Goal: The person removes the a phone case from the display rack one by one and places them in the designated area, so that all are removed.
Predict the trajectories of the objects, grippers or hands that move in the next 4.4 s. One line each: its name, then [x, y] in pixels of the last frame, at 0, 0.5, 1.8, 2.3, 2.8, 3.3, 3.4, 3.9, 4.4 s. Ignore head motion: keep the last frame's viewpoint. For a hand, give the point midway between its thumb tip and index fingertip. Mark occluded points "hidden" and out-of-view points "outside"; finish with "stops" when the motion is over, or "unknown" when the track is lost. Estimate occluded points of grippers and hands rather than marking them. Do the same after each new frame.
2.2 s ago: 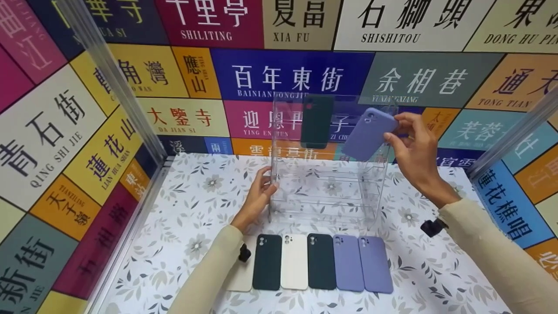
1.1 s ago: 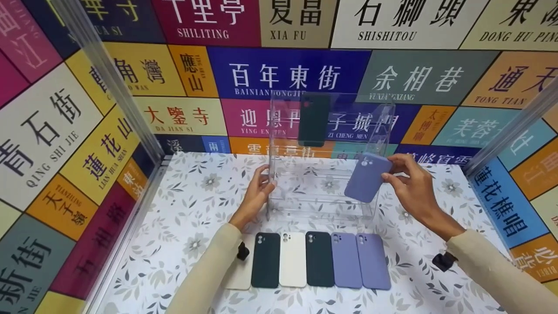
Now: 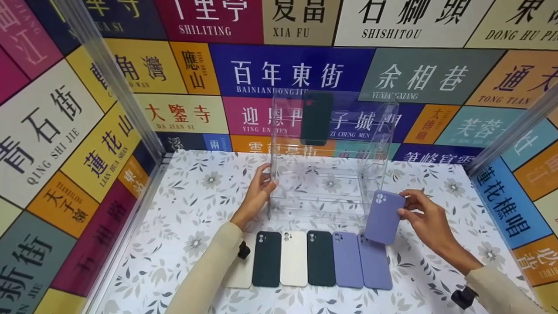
purple phone case: [385, 217] [389, 233] [403, 261] [402, 262] [399, 261] [393, 262] stops
right hand: [404, 199] [404, 212] [412, 235] [410, 238] [407, 237] [401, 238] [401, 236] [409, 209] [420, 175]

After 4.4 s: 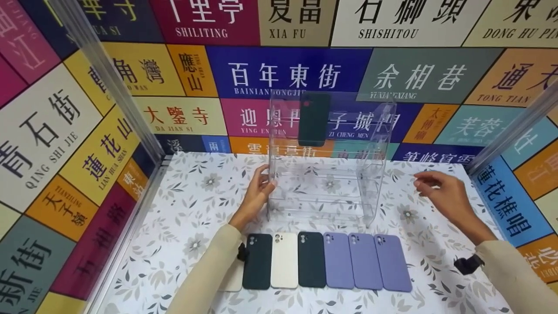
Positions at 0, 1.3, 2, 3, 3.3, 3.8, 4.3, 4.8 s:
dark green phone case: [314, 120] [314, 120] [314, 120] [314, 120] [314, 120] [315, 120] [334, 117] [370, 128]
right hand: [419, 175] [389, 131] [364, 124] [339, 104] [332, 100] [332, 100] [357, 100] [398, 110]

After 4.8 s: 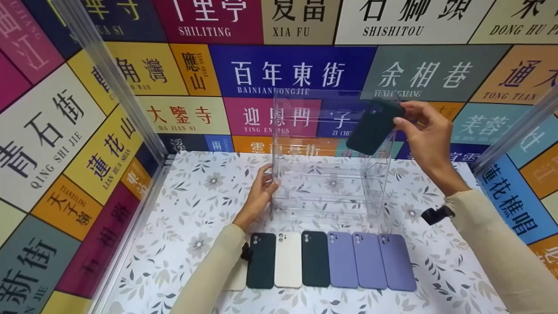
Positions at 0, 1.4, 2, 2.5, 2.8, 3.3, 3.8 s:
dark green phone case: [375, 126] [416, 189] [426, 216] [430, 238] [432, 251] [428, 262] [426, 263]
right hand: [404, 108] [440, 170] [449, 194] [447, 210] [443, 220] [438, 233] [435, 234]

